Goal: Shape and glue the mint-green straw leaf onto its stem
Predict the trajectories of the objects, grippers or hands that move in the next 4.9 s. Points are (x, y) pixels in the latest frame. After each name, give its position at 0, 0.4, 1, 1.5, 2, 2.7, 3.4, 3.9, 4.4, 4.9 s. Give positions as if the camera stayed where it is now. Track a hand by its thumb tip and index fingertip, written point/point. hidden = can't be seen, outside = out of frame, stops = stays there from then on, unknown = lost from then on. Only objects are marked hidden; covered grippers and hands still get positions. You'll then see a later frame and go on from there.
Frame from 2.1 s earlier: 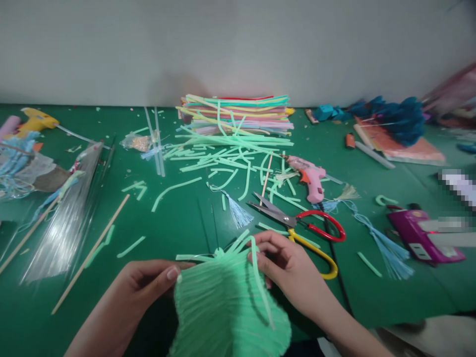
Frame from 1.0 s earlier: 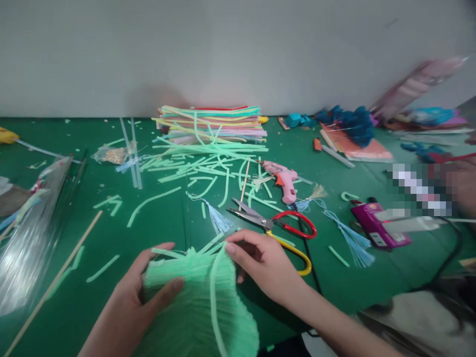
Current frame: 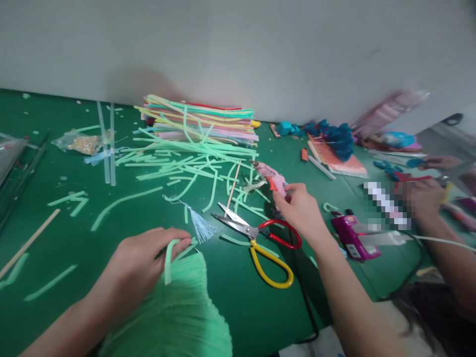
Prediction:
mint-green pipe-cleaner leaf: (175, 312) (172, 314) (186, 281) (186, 281) (186, 281) (186, 281) (165, 312) (157, 310) stops
pink hot glue gun: (275, 180) (268, 189) (271, 183) (280, 181) (325, 168) (345, 177) (289, 187) (245, 228) (235, 225) (234, 224)
left hand: (188, 243)/(191, 245) (186, 246)/(187, 241) (264, 199)/(244, 181) (269, 191)/(246, 204) (275, 193)/(259, 184) (282, 177)/(272, 164) (193, 243)/(193, 251) (199, 225)/(192, 232) (194, 228)/(190, 226) (192, 226)/(189, 225)
right hand: (276, 192)/(282, 189) (263, 214)/(272, 204) (259, 195)/(261, 205) (272, 196)/(268, 200) (321, 177)/(305, 180) (340, 177)/(325, 178) (273, 201)/(277, 201) (248, 234)/(256, 241) (242, 229)/(245, 235) (240, 227)/(245, 237)

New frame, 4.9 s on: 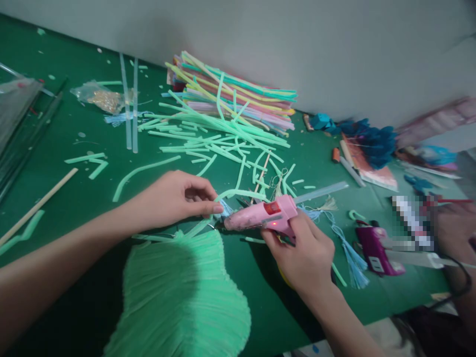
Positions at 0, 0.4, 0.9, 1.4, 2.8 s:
mint-green pipe-cleaner leaf: (181, 297) (181, 298) (180, 298) (179, 298) (199, 301)
pink hot glue gun: (266, 216) (266, 216) (264, 214) (265, 215) (329, 191)
left hand: (221, 211)/(214, 208) (221, 211)/(214, 209) (222, 212)/(215, 209) (221, 211)/(213, 213) (230, 223)/(227, 211)
right hand: (270, 221)/(277, 232) (270, 221)/(277, 231) (269, 221)/(276, 230) (271, 222)/(279, 232) (236, 219)/(230, 216)

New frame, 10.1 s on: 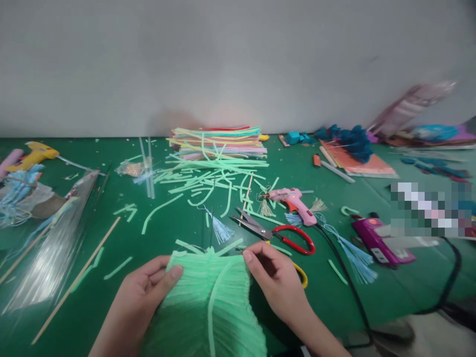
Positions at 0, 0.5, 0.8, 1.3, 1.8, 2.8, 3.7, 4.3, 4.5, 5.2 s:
mint-green pipe-cleaner leaf: (207, 307) (131, 294) (154, 289) (167, 280) (167, 284) (165, 286) (165, 286) (155, 289) (156, 283) (149, 297)
pink hot glue gun: (292, 200) (292, 200) (292, 200) (292, 200) (289, 198) (268, 228) (301, 233) (251, 247) (247, 247) (253, 258)
left hand: (182, 263)/(182, 259) (178, 249)/(176, 251) (207, 247)/(207, 242) (210, 247)/(211, 248) (214, 239)/(214, 247) (205, 226)/(209, 228) (254, 187)/(253, 187) (217, 252)/(209, 253) (215, 246)/(211, 248) (184, 264)/(194, 266)
right hand: (243, 252)/(244, 265) (272, 235)/(268, 243) (267, 252)/(269, 266) (289, 241)/(292, 251) (283, 208)/(302, 203) (267, 241)/(282, 248) (300, 246)/(315, 256) (260, 253)/(264, 258) (256, 251)/(258, 252) (255, 262)/(256, 254)

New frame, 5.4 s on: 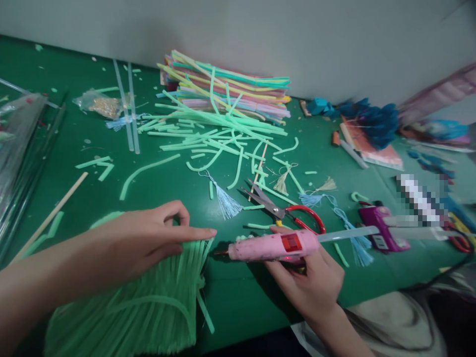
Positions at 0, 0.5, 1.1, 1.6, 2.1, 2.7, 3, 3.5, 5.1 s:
mint-green pipe-cleaner leaf: (134, 296) (129, 294) (119, 306) (110, 311) (105, 311) (103, 312) (102, 314) (104, 313) (122, 307)
pink hot glue gun: (279, 247) (275, 248) (273, 251) (260, 241) (258, 242) (257, 241) (258, 241) (258, 241) (271, 235)
left hand: (178, 241)/(210, 237) (172, 240)/(217, 239) (173, 242)/(209, 230) (170, 244)/(209, 230) (170, 244)/(210, 229) (170, 243)/(209, 229) (169, 245)/(209, 230) (167, 245)/(208, 231) (165, 245)/(205, 230)
right hand: (268, 245)/(274, 236) (265, 247)/(270, 237) (260, 246)/(268, 238) (253, 240)/(259, 231) (251, 240)/(257, 230) (252, 240)/(257, 231) (253, 239)/(258, 230) (252, 241)/(257, 230) (267, 235)/(270, 227)

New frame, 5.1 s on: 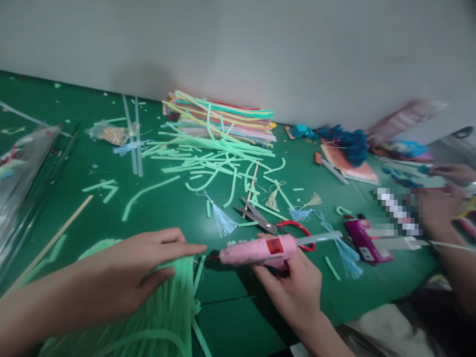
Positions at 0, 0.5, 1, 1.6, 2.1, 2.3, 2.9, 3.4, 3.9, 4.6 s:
mint-green pipe-cleaner leaf: (134, 322) (155, 295) (144, 314) (134, 324) (133, 321) (136, 322) (133, 327) (130, 330) (121, 331) (111, 329)
pink hot glue gun: (264, 251) (319, 184) (311, 191) stops
left hand: (166, 264)/(204, 248) (169, 264)/(199, 248) (170, 261)/(205, 245) (177, 268)/(207, 240) (190, 255)/(202, 236) (192, 255)/(203, 239) (191, 262)/(204, 252) (189, 266)/(202, 258) (188, 265)/(202, 256) (186, 260)/(199, 255)
right hand: (262, 251)/(264, 243) (311, 192)/(320, 206) (269, 219)/(267, 222) (208, 250)/(207, 253) (205, 235)/(210, 249) (201, 253)/(207, 270) (196, 283)/(196, 278) (189, 304)/(193, 285) (186, 286)/(195, 282) (179, 286)/(190, 281)

